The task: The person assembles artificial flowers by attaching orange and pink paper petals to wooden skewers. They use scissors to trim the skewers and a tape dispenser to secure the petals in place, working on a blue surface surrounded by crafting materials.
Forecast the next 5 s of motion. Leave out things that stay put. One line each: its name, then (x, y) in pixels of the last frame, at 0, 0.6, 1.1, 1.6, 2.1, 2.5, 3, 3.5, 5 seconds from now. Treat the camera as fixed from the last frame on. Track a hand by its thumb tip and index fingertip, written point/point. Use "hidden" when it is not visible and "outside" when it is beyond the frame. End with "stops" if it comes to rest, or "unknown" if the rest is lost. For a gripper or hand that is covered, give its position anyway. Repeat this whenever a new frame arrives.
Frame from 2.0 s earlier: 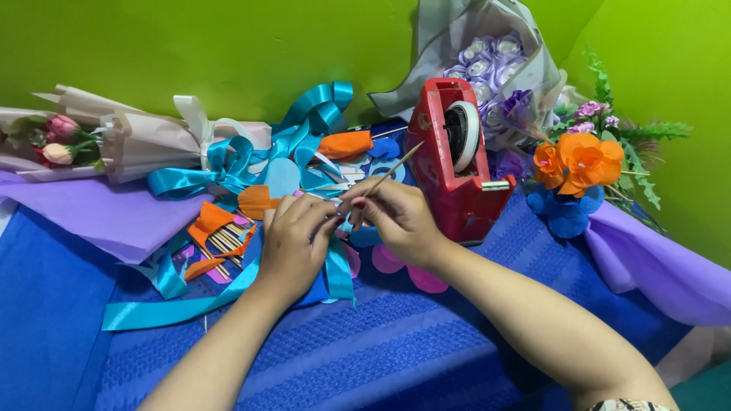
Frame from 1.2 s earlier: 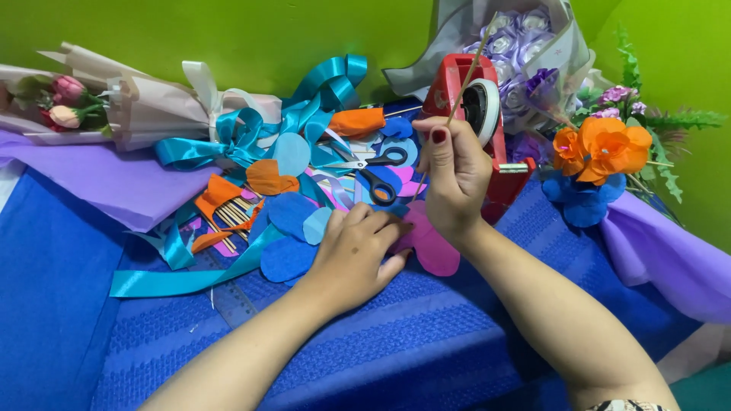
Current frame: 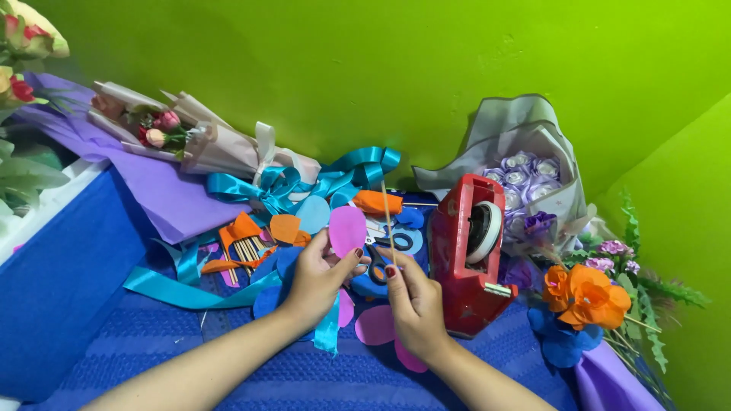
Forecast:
wooden skewer: (392, 251) (363, 277) (379, 261) (373, 264) (371, 265) (392, 256) (429, 253) (420, 255) (423, 266)
pink paper petal: (346, 231) (321, 216) (322, 206) (328, 211) (332, 214) (323, 212) (325, 258) (325, 263) (315, 227)
left hand: (359, 249)/(355, 237) (323, 230)/(338, 233) (323, 225)/(308, 211) (329, 235)/(342, 216) (330, 236)/(343, 220) (325, 239)/(339, 217) (328, 258)/(337, 245) (305, 258)/(331, 252) (319, 224)/(312, 231)
right hand: (391, 271)/(379, 249) (371, 296)/(354, 257) (389, 281)/(372, 251) (393, 285)/(373, 259) (392, 285)/(372, 260) (401, 276)/(386, 244) (424, 262)/(423, 237) (417, 260)/(413, 239) (419, 276)/(414, 249)

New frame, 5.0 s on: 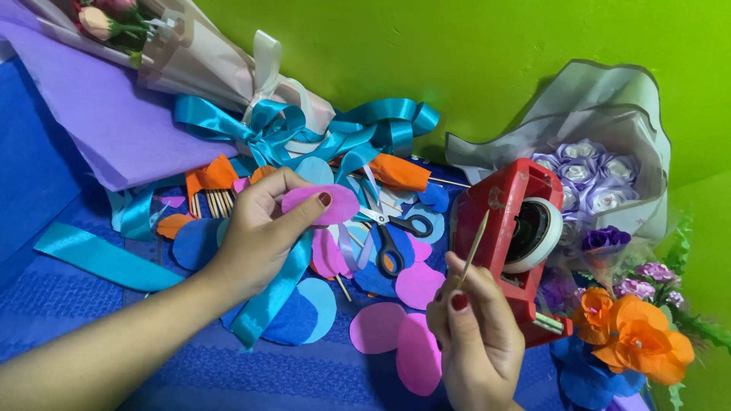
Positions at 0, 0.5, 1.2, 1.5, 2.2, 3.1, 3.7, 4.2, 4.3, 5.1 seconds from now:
wooden skewer: (461, 283) (379, 292) (400, 278) (391, 279) (394, 281) (386, 289) stops
pink paper petal: (321, 205) (314, 192) (324, 214) (321, 216) (351, 206) (361, 212) (365, 217) (367, 220) stops
left hand: (326, 198)/(315, 205) (319, 201)/(327, 188) (338, 222)/(345, 205) (339, 220)/(343, 203) (336, 222)/(355, 196) (342, 238)/(365, 208) (342, 240)/(368, 218) (342, 243)/(371, 222) stops
right hand: (456, 299)/(450, 256) (388, 314)/(375, 268) (409, 294)/(392, 257) (397, 288)/(382, 251) (403, 296)/(387, 261) (394, 302)/(377, 270) (400, 302)/(378, 271) (394, 304)/(376, 271) stops

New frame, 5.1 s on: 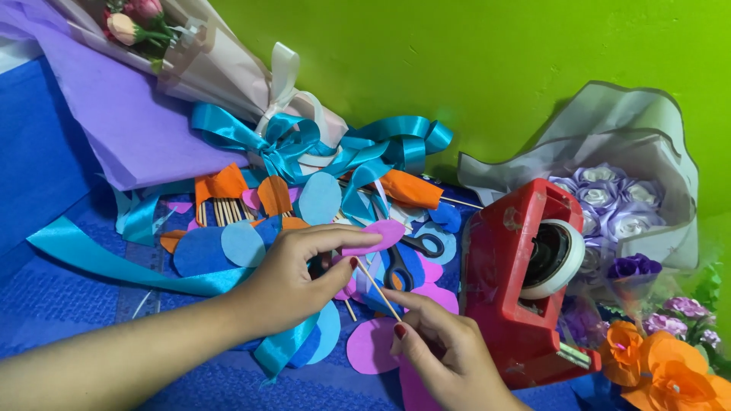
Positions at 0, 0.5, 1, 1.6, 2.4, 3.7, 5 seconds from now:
left hand: (352, 261)/(382, 239) (347, 263)/(380, 239) (351, 254)/(373, 226) (351, 258)/(379, 232) (354, 267)/(386, 243) (346, 250)/(370, 252) (361, 272)/(380, 245)

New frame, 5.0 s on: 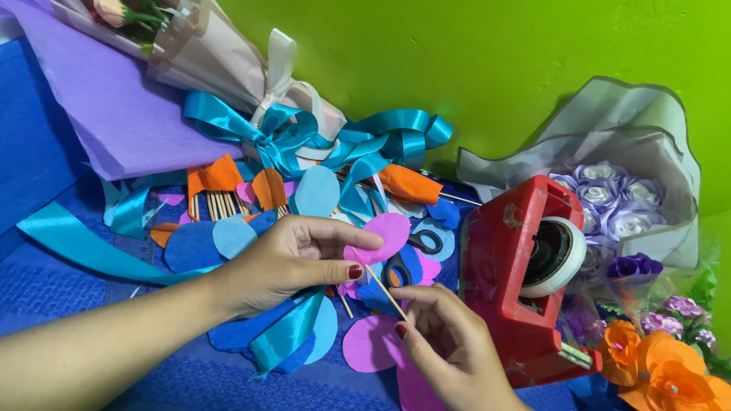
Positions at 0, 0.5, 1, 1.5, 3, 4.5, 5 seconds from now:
left hand: (359, 272)/(379, 244) (354, 253)/(378, 207) (354, 250)/(375, 213) (356, 252)/(381, 217) (358, 254)/(376, 236) (358, 253)/(369, 241) (360, 253)/(367, 246)
right hand: (400, 323)/(388, 291) (402, 318)/(392, 295) (402, 318)/(390, 290) (404, 318)/(388, 291) (401, 318)/(391, 309) (408, 315)/(387, 306) (397, 321)/(398, 326)

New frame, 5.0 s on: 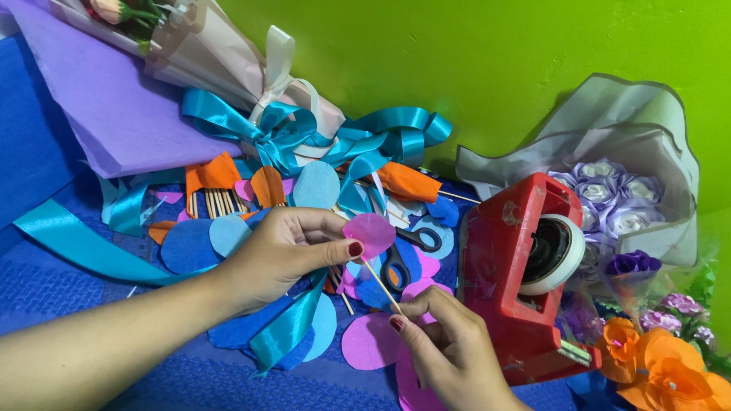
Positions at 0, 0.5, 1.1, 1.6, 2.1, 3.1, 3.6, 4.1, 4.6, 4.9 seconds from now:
wooden skewer: (395, 304) (396, 302) (395, 301) (392, 302) (392, 301) (397, 311) (400, 320) (293, 261) (248, 218) (266, 225)
pink paper petal: (369, 234) (367, 240) (363, 242) (358, 237) (352, 239) (358, 242) (370, 245) (286, 98) (357, 158) (391, 217)
left hand: (359, 249)/(366, 243) (359, 251)/(374, 236) (355, 245)/(371, 238) (353, 238)/(366, 232) (352, 241)/(365, 237) (368, 255)/(377, 241) (373, 263)/(399, 248) (283, 124)/(316, 98) (339, 186)/(359, 148) (371, 227)/(390, 199)
right hand: (396, 318)/(397, 323) (406, 313)/(381, 320) (402, 314)/(390, 311) (382, 335)/(385, 301) (402, 316)/(385, 312) (408, 333)/(392, 326) (415, 331)/(393, 345) (366, 305)/(377, 286) (413, 305)/(395, 263) (467, 319)/(442, 299)

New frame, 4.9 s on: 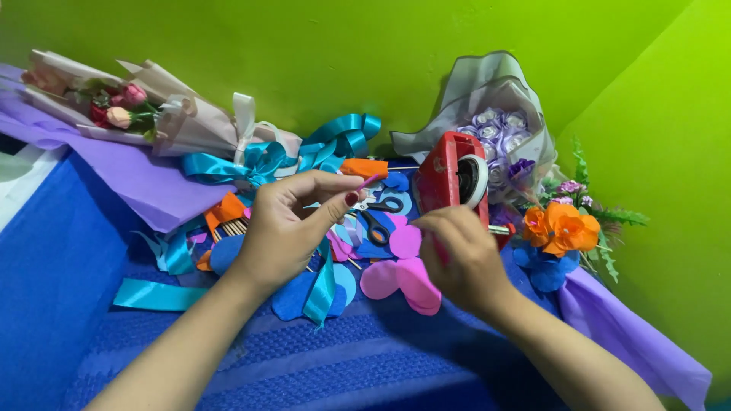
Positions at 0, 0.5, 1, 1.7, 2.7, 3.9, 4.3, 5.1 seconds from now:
wooden skewer: (308, 209) (318, 261) (339, 275) (404, 238) (406, 248) (406, 256) (398, 253) (408, 247)
pink paper petal: (368, 183) (401, 238) (426, 280) (487, 251) (474, 243) (475, 257) (480, 258) (492, 262)
piece of clear tape: hidden hidden (497, 247) (494, 241) (468, 256) (462, 264) hidden hidden
left hand: (360, 191)/(364, 175) (399, 278)/(417, 273) (411, 288)/(429, 277) (467, 257)/(479, 248) (457, 249)/(465, 244) (464, 259)/(473, 253) (480, 265)/(481, 262) (477, 260)/(486, 250)
right hand: (429, 233)/(410, 226) (501, 222)/(493, 231) (504, 246)/(498, 258) (493, 242)/(501, 260) (475, 260)/(469, 258) (471, 263)/(468, 262) (482, 266)/(485, 278) (484, 270)/(478, 265)

